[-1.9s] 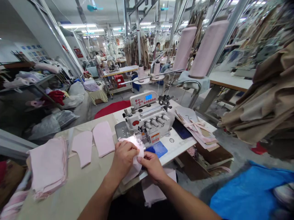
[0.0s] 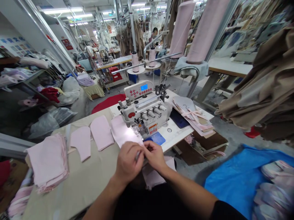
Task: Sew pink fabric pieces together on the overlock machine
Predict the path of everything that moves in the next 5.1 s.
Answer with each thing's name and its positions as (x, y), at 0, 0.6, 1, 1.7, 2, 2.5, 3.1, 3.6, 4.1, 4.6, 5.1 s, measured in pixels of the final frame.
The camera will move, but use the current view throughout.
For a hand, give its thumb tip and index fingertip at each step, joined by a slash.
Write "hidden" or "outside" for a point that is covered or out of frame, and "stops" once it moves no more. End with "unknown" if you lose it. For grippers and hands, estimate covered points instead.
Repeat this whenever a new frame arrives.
pink two-layer fabric piece: (126, 137) (124, 128) (119, 124) (144, 163) (148, 161) (164, 177) (162, 171) (157, 177) (161, 168) stops
tapered pink fabric piece: (81, 141) (81, 141) (81, 141) (81, 141) (81, 141) (81, 141) (81, 141) (81, 141) (77, 143) (74, 200) (81, 188)
left hand: (142, 152)/(144, 152) (134, 138)/(133, 134) (123, 127)/(124, 125) (155, 203)/(162, 196) (157, 189)/(156, 173) (147, 180)/(150, 186) (150, 180)/(148, 171) (138, 206)/(144, 192) (81, 155)/(83, 155) (64, 195)/(70, 187) (59, 214)/(70, 209)
right hand: (141, 145)/(141, 148) (141, 141)/(145, 144) (139, 146)/(142, 153) (145, 144)/(144, 147) (147, 148)/(146, 149) (176, 174)/(178, 173) (175, 157)/(175, 159) (158, 165)/(159, 164) (141, 181)/(136, 181) (105, 177)/(99, 182) (109, 185)/(111, 182)

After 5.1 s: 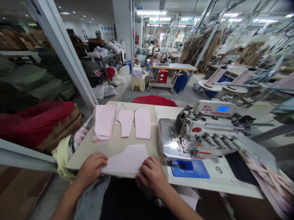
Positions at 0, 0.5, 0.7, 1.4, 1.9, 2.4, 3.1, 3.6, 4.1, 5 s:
tapered pink fabric piece: (127, 161) (140, 159) (140, 159) (140, 159) (140, 159) (140, 159) (164, 165) (175, 169) (175, 168) (178, 162)
rounded pink fabric piece: (143, 123) (143, 123) (143, 122) (123, 174) (125, 159) (134, 160) (170, 156) (177, 164) (176, 163) (174, 158)
left hand: (100, 164)/(107, 166) (146, 134)/(147, 135) (147, 133)/(146, 134) (111, 156)/(111, 157) (106, 153)/(109, 150) (140, 146)/(137, 145) (175, 142)/(176, 141) (184, 153)/(186, 154) (183, 154)/(188, 157) (177, 147)/(184, 151)
right hand: (139, 173)/(141, 173) (143, 174)/(146, 174) (146, 172)/(147, 173) (143, 174)/(137, 172) (145, 156)/(146, 153) (145, 156)/(147, 153) (182, 162)/(178, 167) (179, 167)/(174, 160) (176, 166)/(172, 162) (174, 162)/(171, 163)

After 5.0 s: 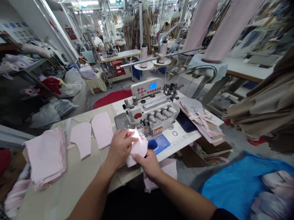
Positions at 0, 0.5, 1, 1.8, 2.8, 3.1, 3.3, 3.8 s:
tapered pink fabric piece: (129, 158) (139, 164) (137, 161) (135, 153) (121, 122) (121, 121) (125, 134) (154, 172)
rounded pink fabric piece: (137, 149) (136, 147) (133, 146) (133, 146) (121, 121) (121, 120) (124, 133) (152, 171)
left hand: (131, 140)/(138, 140) (140, 144)/(143, 146) (132, 154)/(127, 149) (151, 167)/(150, 165) (131, 129)/(131, 129) (126, 129)/(127, 126) (125, 138)/(124, 131) outside
right hand: (133, 155)/(133, 156) (143, 149)/(143, 150) (146, 149)/(147, 150) (147, 154)/(147, 155) (146, 149)/(149, 155) (145, 149)/(148, 156) (142, 150)/(146, 157) (154, 144)/(150, 150)

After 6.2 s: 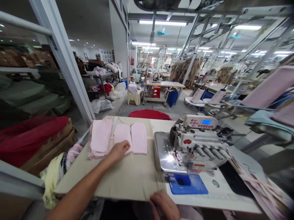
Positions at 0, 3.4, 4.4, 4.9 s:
rounded pink fabric piece: (123, 137) (138, 138) stops
left hand: (127, 149)/(130, 150) outside unknown

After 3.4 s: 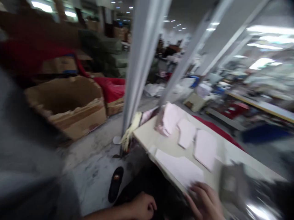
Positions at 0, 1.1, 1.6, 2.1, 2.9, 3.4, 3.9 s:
right hand: (186, 196)/(190, 190) (214, 200)/(217, 205) (216, 203)/(218, 207) (219, 203)/(220, 208) (217, 201)/(214, 204) (206, 196)/(206, 199) (202, 196)/(202, 198)

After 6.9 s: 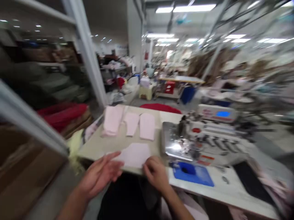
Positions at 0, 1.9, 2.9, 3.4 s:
right hand: (142, 167)/(143, 173) outside unknown

